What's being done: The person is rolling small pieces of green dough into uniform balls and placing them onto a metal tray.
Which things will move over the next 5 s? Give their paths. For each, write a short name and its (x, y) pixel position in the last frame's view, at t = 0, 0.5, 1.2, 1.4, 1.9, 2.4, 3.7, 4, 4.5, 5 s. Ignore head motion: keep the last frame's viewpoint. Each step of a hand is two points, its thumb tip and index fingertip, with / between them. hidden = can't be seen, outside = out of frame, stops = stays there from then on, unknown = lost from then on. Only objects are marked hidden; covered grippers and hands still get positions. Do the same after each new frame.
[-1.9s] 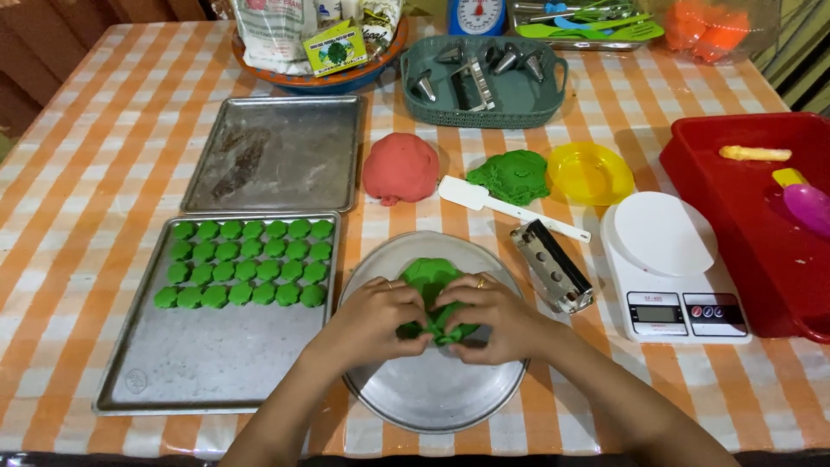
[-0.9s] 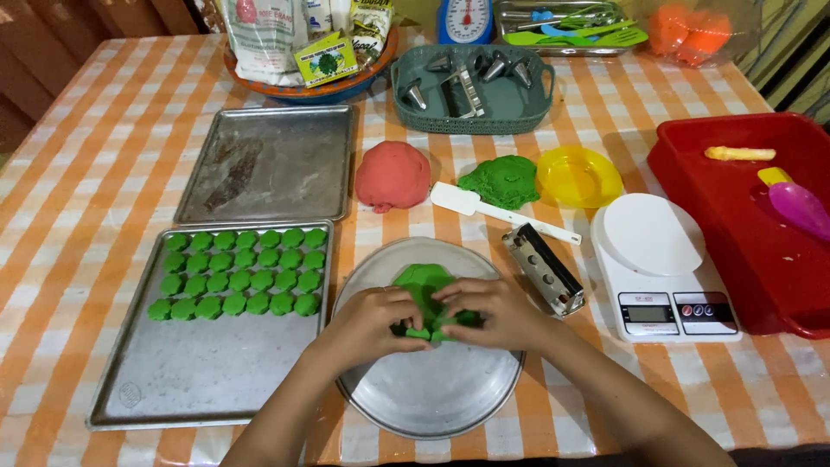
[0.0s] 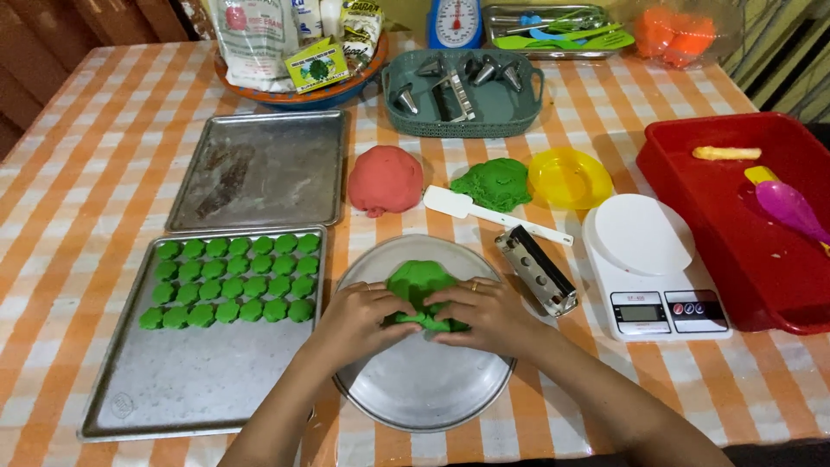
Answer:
smooth piece of green dough: (423, 294) (421, 294) (419, 281) (417, 280) (423, 289) (420, 293) (422, 288) (422, 295) (419, 295) (433, 313)
round metal plate: (424, 333) (424, 333) (419, 322) (416, 319) (423, 334) (416, 340) (416, 340) (416, 340) (416, 340) (428, 365)
left hand: (420, 323)/(416, 315) (423, 331)/(426, 320) (415, 315)/(416, 300) (410, 308)/(415, 290) (422, 324)/(422, 310) (421, 329)/(422, 302) (418, 312)/(414, 293) (415, 317)/(415, 298) (411, 312)/(411, 296) (424, 334)/(422, 307)
right hand: (426, 337)/(438, 322) (434, 326)/(434, 319) (429, 317)/(432, 304) (425, 318)/(427, 296) (439, 308)/(434, 302) (426, 320)/(431, 299) (430, 319)/(425, 293) (433, 320)/(421, 303) (423, 323)/(418, 308) (441, 320)/(432, 304)

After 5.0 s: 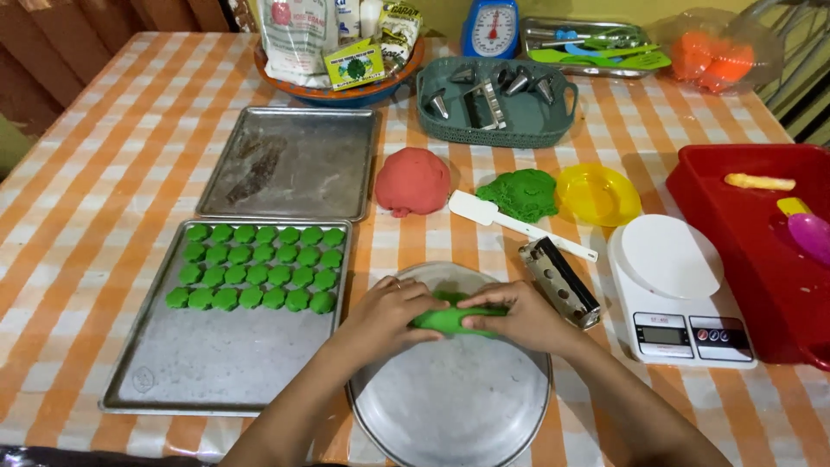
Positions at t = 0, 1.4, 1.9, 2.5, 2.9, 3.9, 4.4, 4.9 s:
smooth piece of green dough: (454, 317) (451, 294) (447, 313) stops
left hand: (444, 337)/(443, 309) (438, 312)/(435, 275) (436, 301)/(429, 291) (450, 320)/(452, 292) (454, 319)/(447, 314) (445, 312)/(439, 311) (440, 321)/(434, 307) (439, 321)/(434, 306)
right hand: (462, 325)/(454, 308) (456, 313)/(450, 278) (464, 299)/(467, 295) (458, 318)/(450, 294) (454, 314)/(453, 305) (455, 317)/(449, 304) (450, 322)/(450, 313) (454, 324)/(457, 317)

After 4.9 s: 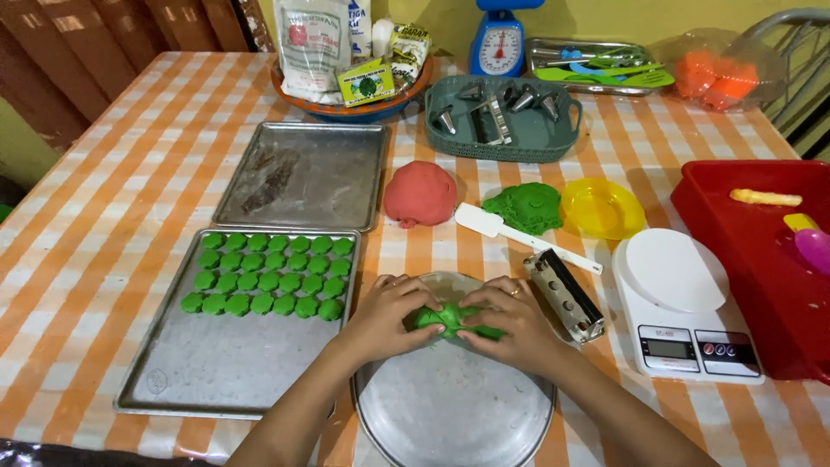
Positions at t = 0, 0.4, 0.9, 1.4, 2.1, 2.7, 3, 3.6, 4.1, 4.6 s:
left hand: (443, 329)/(438, 315) (444, 329)/(440, 312) (446, 330)/(450, 300) (441, 345)/(453, 304) (457, 359)/(463, 294) (459, 348)/(469, 299) (455, 344)/(463, 294) (458, 350)/(464, 304) (456, 337)/(462, 307) (448, 327)/(456, 317)
right hand: (458, 333)/(461, 326) (468, 332)/(476, 325) (465, 341)/(477, 310) (456, 362)/(461, 328) (462, 348)/(457, 314) (463, 352)/(450, 307) (460, 357)/(451, 308) (462, 339)/(452, 313) (469, 347)/(448, 312) (465, 346)/(450, 319)

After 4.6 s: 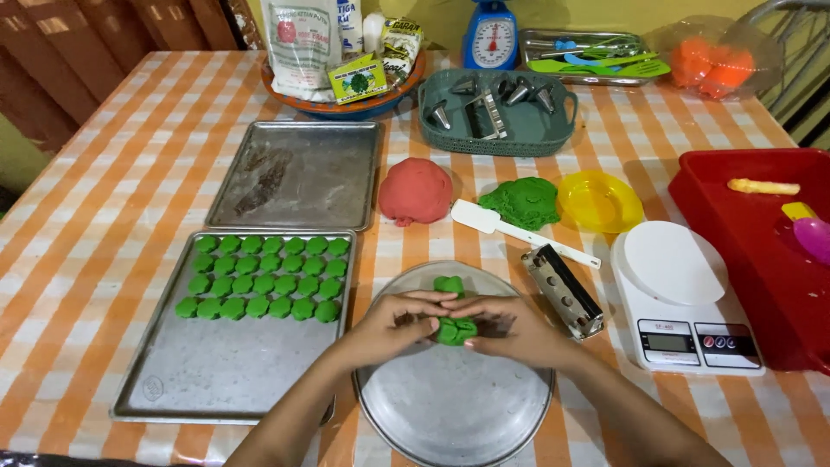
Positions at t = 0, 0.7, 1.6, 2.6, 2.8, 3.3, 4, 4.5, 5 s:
smooth piece of green dough: (453, 313) (448, 300) (449, 296) (451, 306) (451, 304) (446, 302) (472, 315) (461, 309) (454, 310)
left hand: (446, 326)/(454, 315) (452, 334)/(452, 324) (437, 313)/(433, 330) (453, 338)/(431, 338) (457, 338)/(434, 332) (472, 345)/(447, 287) (448, 316)/(444, 291) (442, 315)/(448, 298) (442, 324)/(446, 311)
right hand: (463, 343)/(447, 316) (461, 322)/(460, 315) (446, 322)/(475, 341) (467, 336)/(479, 336) (468, 332)/(475, 325) (471, 309)/(472, 299) (454, 337)/(469, 302) (450, 335)/(444, 314) (469, 343)/(449, 308)

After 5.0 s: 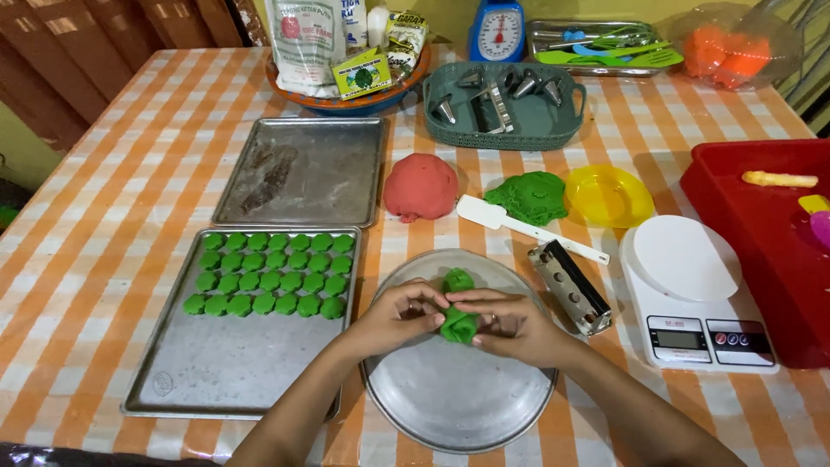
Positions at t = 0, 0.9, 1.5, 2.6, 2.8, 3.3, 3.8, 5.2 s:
left hand: (445, 323)/(450, 310) (455, 347)/(443, 330) (450, 338)/(441, 320) (465, 324)/(465, 319) (462, 325)/(462, 312) (461, 338)/(463, 319) (464, 327)/(467, 306) (457, 323)/(459, 299)
right hand: (472, 342)/(453, 307) (470, 332)/(454, 323) (459, 340)/(447, 316) (473, 315)/(463, 305) (458, 340)/(457, 299) (472, 325)/(468, 306) (465, 317)/(472, 298) (474, 305)/(465, 300)

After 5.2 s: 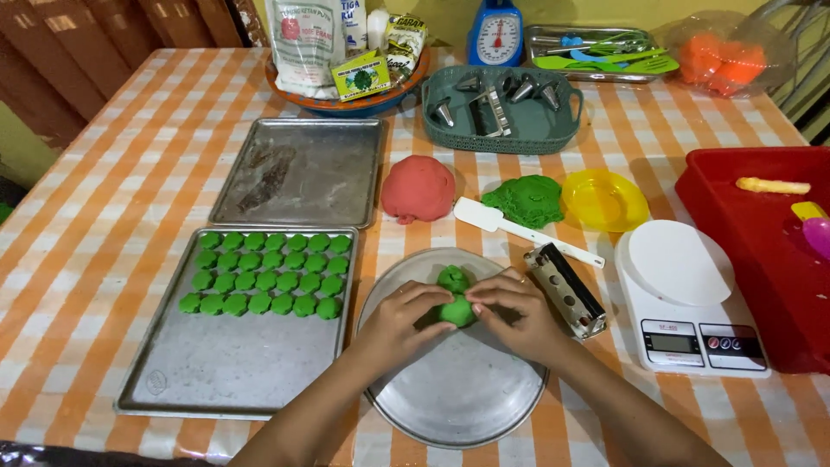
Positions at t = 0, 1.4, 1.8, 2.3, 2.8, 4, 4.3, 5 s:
smooth piece of green dough: (456, 297) (454, 299) (457, 298) (452, 301) (459, 325) (456, 307) (452, 295) (432, 303)
round metal plate: (453, 348) (453, 348) (453, 348) (453, 348) (455, 374) stops
left hand: (453, 322)/(456, 299) (449, 325)/(451, 298) (452, 326)/(452, 299) (450, 325)/(446, 288) (469, 349)/(464, 313) (459, 330)/(454, 288) (457, 321)/(441, 268) (458, 331)/(445, 274)
right hand: (471, 305)/(462, 299) (465, 312)/(477, 282) (473, 317)/(468, 282) (455, 338)/(450, 295) (459, 327)/(458, 305) (450, 337)/(452, 282) (447, 320)/(451, 274) (470, 320)/(468, 297)

